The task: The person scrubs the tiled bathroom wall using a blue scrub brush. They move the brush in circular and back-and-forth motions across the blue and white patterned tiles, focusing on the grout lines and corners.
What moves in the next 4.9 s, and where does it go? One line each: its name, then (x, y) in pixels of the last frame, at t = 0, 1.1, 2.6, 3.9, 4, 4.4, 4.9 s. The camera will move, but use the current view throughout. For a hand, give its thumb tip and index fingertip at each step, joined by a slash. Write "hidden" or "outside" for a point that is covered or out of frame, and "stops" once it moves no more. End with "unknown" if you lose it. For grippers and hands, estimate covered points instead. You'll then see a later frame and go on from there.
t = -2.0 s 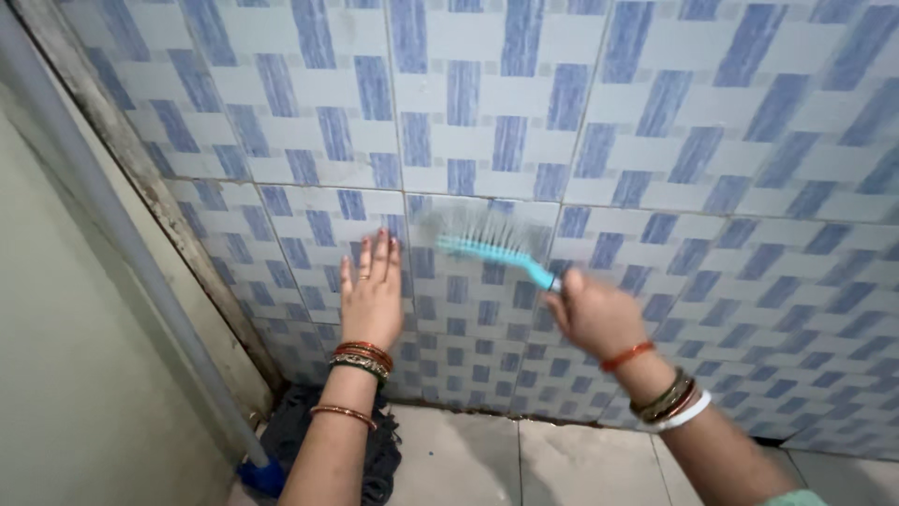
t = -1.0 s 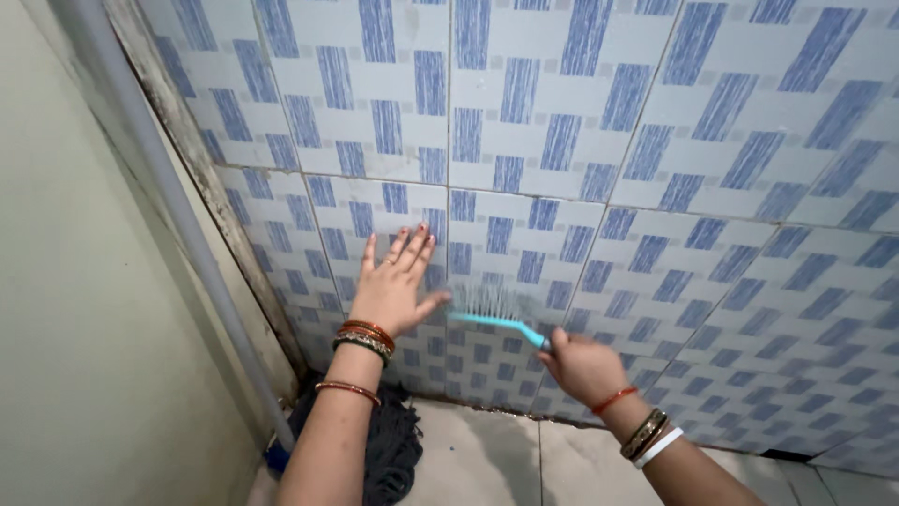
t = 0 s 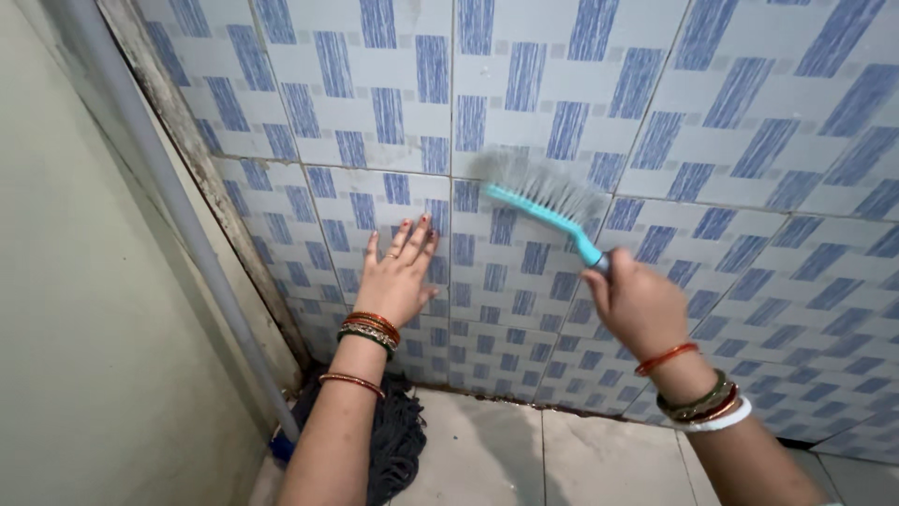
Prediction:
turquoise scrub brush with grey bristles: (558, 219) (517, 347) (615, 200) (541, 291) (575, 254) (523, 395) (588, 374)
left hand: (436, 293)/(435, 234) (406, 282)/(436, 236) (408, 287)/(440, 236) (419, 294)/(443, 235) stops
right hand: (579, 280)/(609, 285) (548, 378)/(573, 377) (618, 259)/(641, 270) (570, 330)/(590, 320) (593, 302)/(610, 290) (555, 413)/(561, 407) (613, 400)/(622, 390)

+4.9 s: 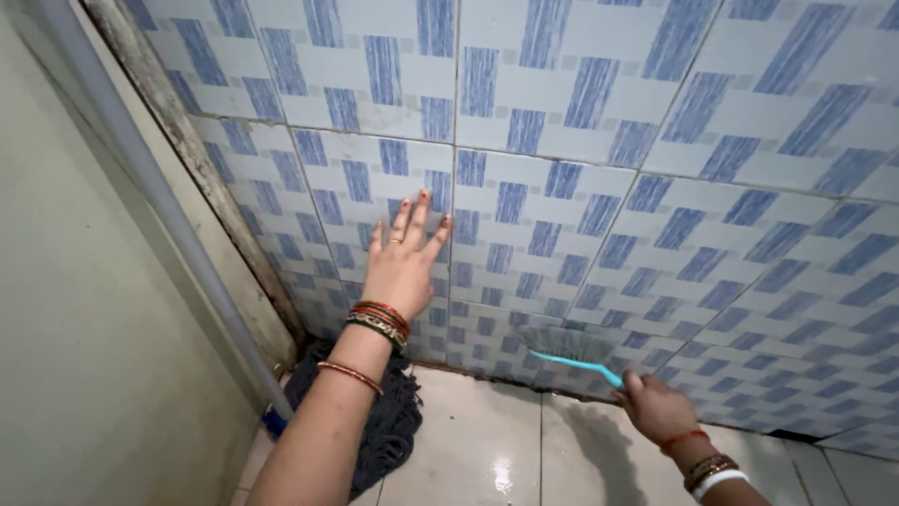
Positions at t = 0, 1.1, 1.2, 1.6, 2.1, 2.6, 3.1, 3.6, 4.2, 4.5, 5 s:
turquoise scrub brush with grey bristles: (587, 364) (476, 352) (516, 362) (482, 369) (582, 388) (518, 379) (458, 378) (488, 379) (534, 364) (458, 340) (477, 328)
right hand: (611, 392)/(621, 383) (500, 380)/(516, 375) (541, 389)/(555, 387) (507, 397)/(520, 392) (614, 416)/(623, 409) (550, 404)/(552, 392) (483, 404)/(497, 402) (517, 407)/(525, 397) (567, 394)/(578, 380) (492, 370)/(504, 364) (510, 362)/(520, 354)

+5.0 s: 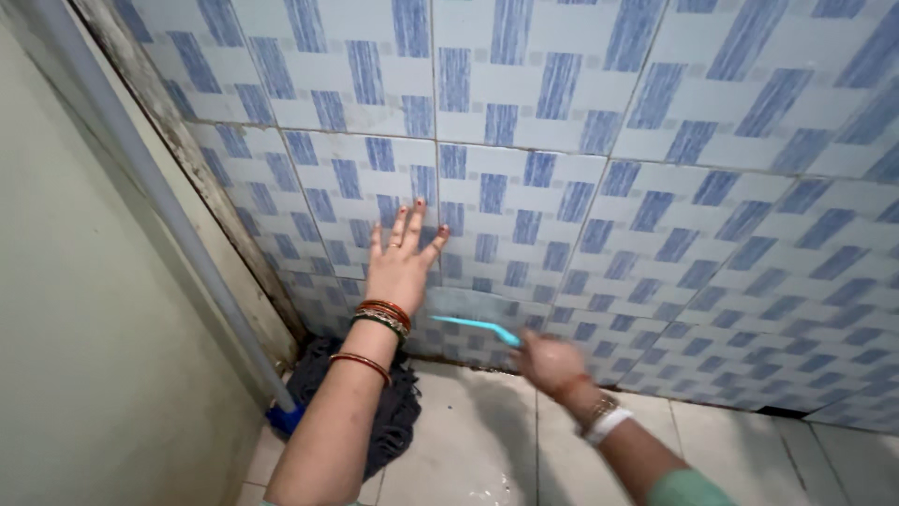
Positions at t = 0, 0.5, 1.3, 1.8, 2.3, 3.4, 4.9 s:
turquoise scrub brush with grey bristles: (482, 323) (582, 358) (534, 380) (568, 277) (685, 157) (752, 160) (696, 71)
left hand: (408, 262)/(448, 227) (407, 271)/(449, 230) (431, 285)/(452, 226) (443, 275)/(453, 224) (697, 226)/(673, 210) (731, 180)/(689, 170) (684, 93)/(633, 81)
right hand: (516, 356)/(526, 348) (605, 386)/(622, 380) (558, 403)/(568, 399) (604, 313)/(621, 309) (676, 233)/(696, 224) outside outside

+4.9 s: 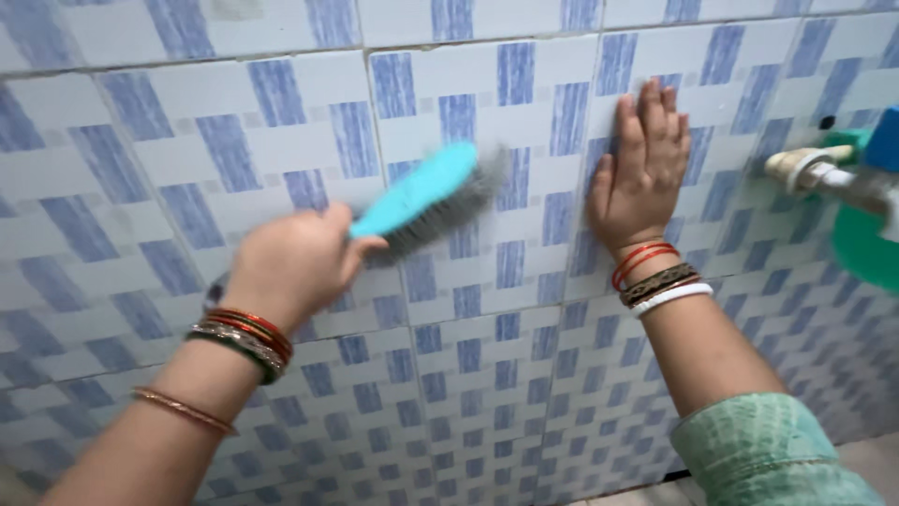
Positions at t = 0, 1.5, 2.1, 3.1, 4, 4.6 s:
turquoise scrub brush with grey bristles: (389, 212) (454, 311) (462, 299) (343, 235) (415, 256) (463, 227)
left hand: (381, 235)/(342, 231) (441, 323)/(403, 315) (453, 315)/(413, 303) (332, 256)/(280, 255) (410, 284)/(365, 285) (463, 260)/(424, 267)
right hand: (609, 156)/(627, 93) (641, 146)/(643, 79) (630, 154)/(629, 88) stops

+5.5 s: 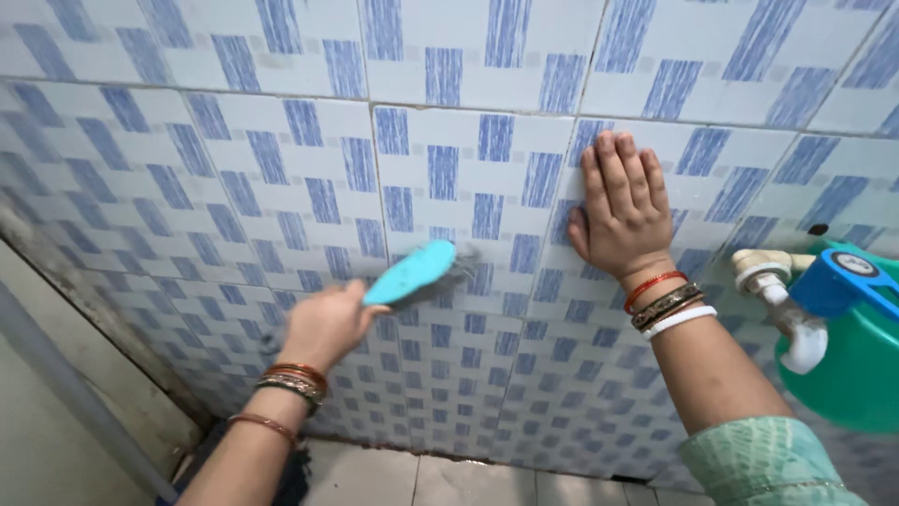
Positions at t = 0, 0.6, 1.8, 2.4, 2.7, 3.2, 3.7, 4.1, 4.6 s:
turquoise scrub brush with grey bristles: (392, 285) (433, 269) (470, 230) (472, 237) (368, 219) (416, 306) (466, 205) (411, 256) (412, 293)
left hand: (388, 298)/(356, 301) (432, 288)/(400, 285) (470, 251)/(433, 249) (471, 260)/(437, 265) (379, 244)/(340, 262) (405, 321)/(375, 310) (452, 228)/(421, 216) (385, 261)/(365, 245) (395, 299)/(371, 286)
right hand: (580, 203)/(591, 145) (580, 201)/(588, 145) (589, 201)/(596, 143) (594, 199)/(592, 143) (599, 194)/(592, 141) (599, 192)/(592, 140) (590, 194)/(583, 149) (593, 203)/(588, 154) (602, 204)/(608, 155)

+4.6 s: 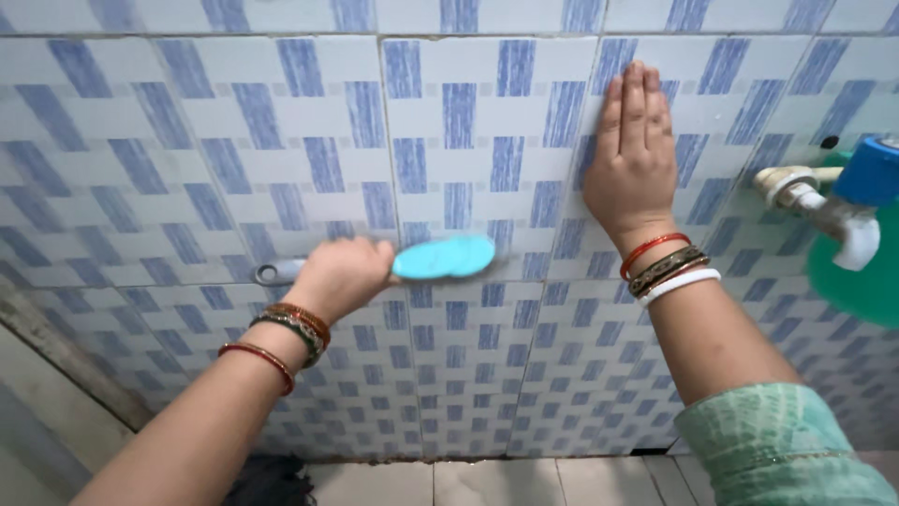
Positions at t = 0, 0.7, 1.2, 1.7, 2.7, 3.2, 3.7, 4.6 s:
turquoise scrub brush with grey bristles: (419, 261) (404, 284) (411, 237) (423, 84) (470, 255) (493, 192) (474, 298) (492, 375)
left hand: (400, 271)/(371, 259) (382, 279)/(357, 275) (393, 253)/(361, 248) (416, 126)/(385, 128) (439, 249)/(422, 245) (477, 218)/(450, 212) (490, 323)/(479, 334) (370, 350)/(353, 296)
right hand: (617, 133)/(622, 76) (603, 190)/(598, 141) (599, 187)/(586, 140) (655, 198)/(671, 144) (660, 200)/(677, 152) (665, 204)/(676, 148) (464, 393)/(476, 356) (514, 389)/(543, 385)

